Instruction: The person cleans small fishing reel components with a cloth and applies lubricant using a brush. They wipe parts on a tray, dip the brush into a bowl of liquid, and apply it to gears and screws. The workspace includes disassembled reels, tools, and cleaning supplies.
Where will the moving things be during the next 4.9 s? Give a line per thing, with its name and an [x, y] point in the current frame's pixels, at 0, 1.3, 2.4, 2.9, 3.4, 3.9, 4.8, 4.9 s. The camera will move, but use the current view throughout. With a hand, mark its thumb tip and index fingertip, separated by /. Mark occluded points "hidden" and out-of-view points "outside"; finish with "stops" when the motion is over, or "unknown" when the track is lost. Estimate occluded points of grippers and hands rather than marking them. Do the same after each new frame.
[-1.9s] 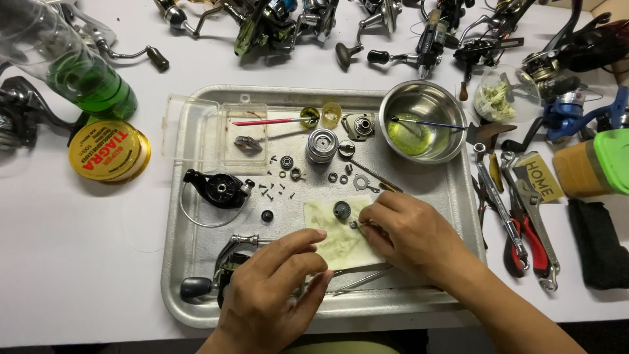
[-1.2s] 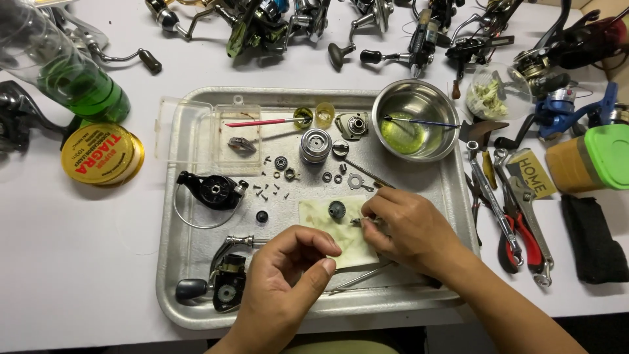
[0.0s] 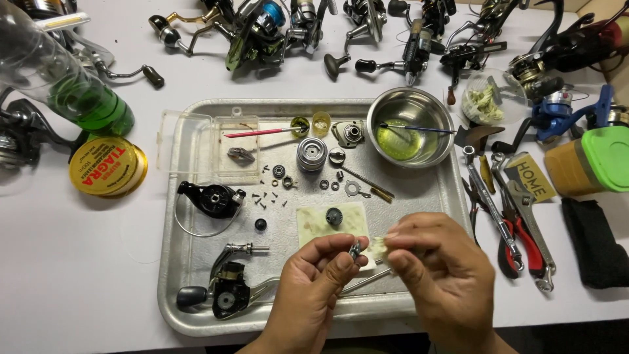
small silver metal reel part: [355, 250] [356, 259] [355, 251] [362, 259] [357, 257] [360, 257] [364, 259] [365, 259]
crumpled pale wiping cloth: [378, 248] [374, 259] [379, 260] [378, 260] [369, 257] [369, 265] [373, 269] [369, 276]
left hand: [350, 257]/[353, 241] [345, 254]/[348, 261] [365, 268]/[354, 241] [369, 272]/[359, 260] [360, 268]/[342, 263] [364, 273]/[357, 265] [358, 267]/[346, 266] [354, 262]/[343, 261]
right hand: [392, 255]/[388, 244] [371, 245]/[372, 231] [360, 261]/[360, 247] [372, 257]/[368, 251] [368, 271]/[365, 260] [370, 276]/[370, 263] [365, 280]/[374, 282] [363, 284]/[369, 284]

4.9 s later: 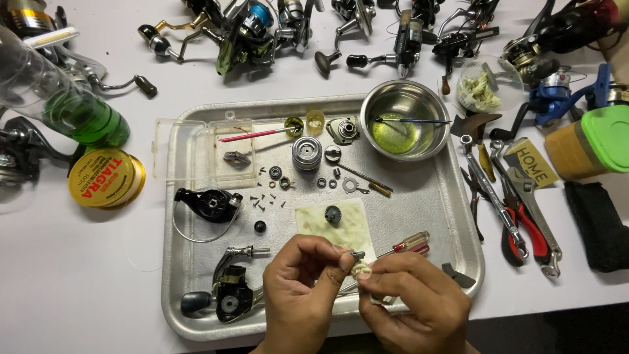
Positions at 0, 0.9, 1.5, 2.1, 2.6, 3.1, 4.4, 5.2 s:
small silver metal reel part: [358, 255] [359, 262] [363, 282] [366, 190] stops
crumpled pale wiping cloth: [364, 271] [369, 263] hidden hidden hidden [419, 242] [389, 254] [377, 273]
grey drive gear with shaft: [332, 214] [332, 214] [332, 214] [335, 214] [336, 215] [356, 245] [356, 241] [361, 258]
left hand: [349, 258]/[338, 258] [359, 271]/[356, 257] [354, 287]/[358, 293] [329, 225]/[324, 220] [320, 214]/[320, 222] [344, 244]/[338, 242] [342, 242]/[334, 250] [352, 257]/[333, 246]
right hand: [358, 280]/[364, 280] [370, 273]/[366, 264] [368, 285]/[371, 282] [372, 204]/[377, 200] [417, 231]/[419, 223] [426, 247]/[427, 228] [389, 253]/[397, 245] [382, 276]/[384, 263]

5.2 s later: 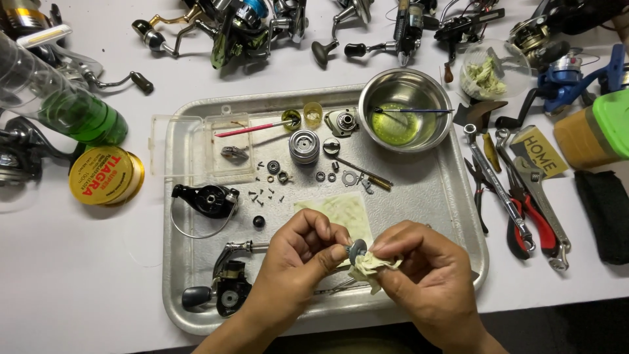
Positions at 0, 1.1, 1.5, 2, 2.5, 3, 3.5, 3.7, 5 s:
crumpled pale wiping cloth: [371, 267] [353, 254] [377, 248] [375, 252] [383, 237] [365, 236] [358, 246] [365, 250] [346, 252]
grey drive gear with shaft: [357, 252] [345, 237] [356, 242] [355, 255] [343, 249] [349, 253] [353, 254] [355, 259] [332, 250]
left hand: [347, 251]/[328, 240] [331, 243]/[309, 246] [337, 243]/[339, 223] [348, 267]/[349, 252] [344, 263]/[338, 241] [348, 263]/[334, 259] [346, 268]/[348, 266] [352, 265]/[350, 248] [322, 245]/[325, 249]
right hand: [376, 270]/[378, 257] [357, 256]/[356, 235] [366, 249]/[361, 233] [366, 258]/[369, 242] [409, 226]/[390, 222] [381, 235]/[374, 219] [360, 258]/[366, 260] [363, 262]/[374, 253] [336, 266]/[357, 258]

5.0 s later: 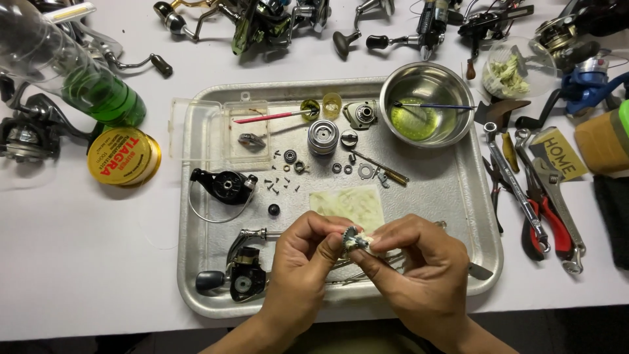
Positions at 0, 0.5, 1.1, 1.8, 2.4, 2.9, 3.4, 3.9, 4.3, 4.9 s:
crumpled pale wiping cloth: [364, 242] [389, 230] [383, 223] [378, 229] [384, 238] [379, 243] [380, 246] [375, 245] stops
grey drive gear with shaft: [351, 239] [333, 217] [352, 224] [360, 228] [350, 227] [365, 242] [366, 244] [365, 249] [366, 249] [365, 238]
left hand: [341, 234]/[342, 239] [321, 214]/[327, 220] [354, 234]/[335, 204] [361, 236]/[355, 229] [342, 226]/[345, 218] [361, 249]/[354, 228] [365, 256]/[370, 231] [371, 254]/[374, 238] [370, 257]/[373, 241] [372, 247]/[376, 230]
right hand: [353, 255]/[376, 249] [395, 237]/[391, 219] [390, 229]/[391, 215] [389, 239]/[392, 225] [391, 246]/[394, 236] [383, 239]/[379, 228] [383, 248]/[379, 237] [396, 256]/[383, 261] [401, 251]/[393, 259] [379, 244]/[386, 243]

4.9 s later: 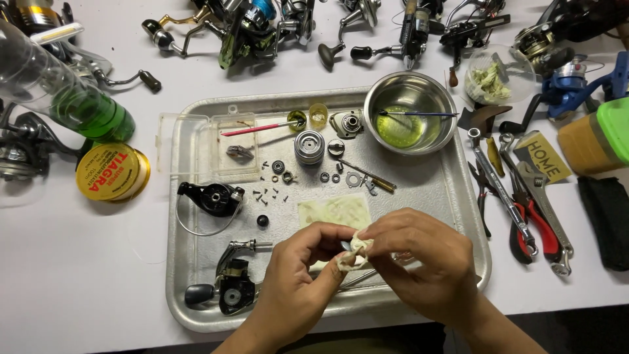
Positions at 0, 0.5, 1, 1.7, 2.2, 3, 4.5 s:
crumpled pale wiping cloth: [358, 250] [403, 238] [361, 246] [359, 246] [385, 217] [414, 274] [423, 274]
grey drive gear with shaft: [348, 248] [343, 237] [347, 243] [348, 246] [312, 233] [268, 243] hidden
left hand: [355, 256]/[359, 239] [334, 238]/[344, 230] [345, 253]/[347, 235] [354, 263]/[342, 252] [307, 245]/[307, 228] [273, 262]/[256, 241] [329, 234]/[344, 227]
right hand: [361, 253]/[367, 252] [408, 241]/[403, 227] [365, 253]/[369, 240] [361, 250]/[358, 242] [395, 230]/[396, 223] [377, 275]/[382, 260] [400, 231]/[405, 226]

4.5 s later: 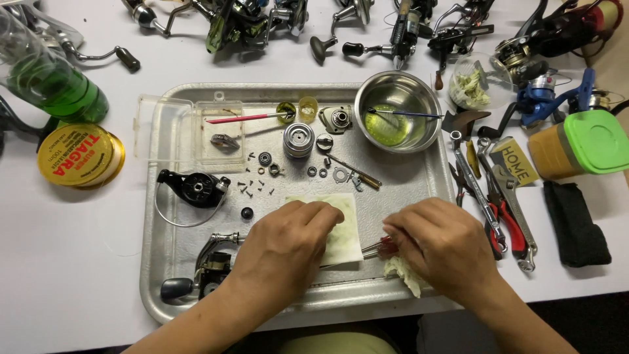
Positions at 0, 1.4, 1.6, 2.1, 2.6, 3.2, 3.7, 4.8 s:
black reel body with handle and silver foot: [214, 275] [214, 275] [214, 275] [214, 275] [214, 275] [214, 275] [212, 277] [198, 283]
left hand: [315, 229]/[330, 222] [154, 306]/[172, 316] [165, 271]/[151, 260] [140, 294]/[155, 306] [123, 241]/[141, 256] [128, 265]/[151, 271] [235, 266]/[201, 265] [217, 271]/[184, 264]
right hand: [384, 228]/[389, 223] [425, 231]/[441, 231] [433, 230]/[437, 223] [429, 220]/[440, 215] [396, 207]/[411, 206] [407, 214]/[419, 214] [409, 217]/[423, 214] [251, 120]/[267, 109]

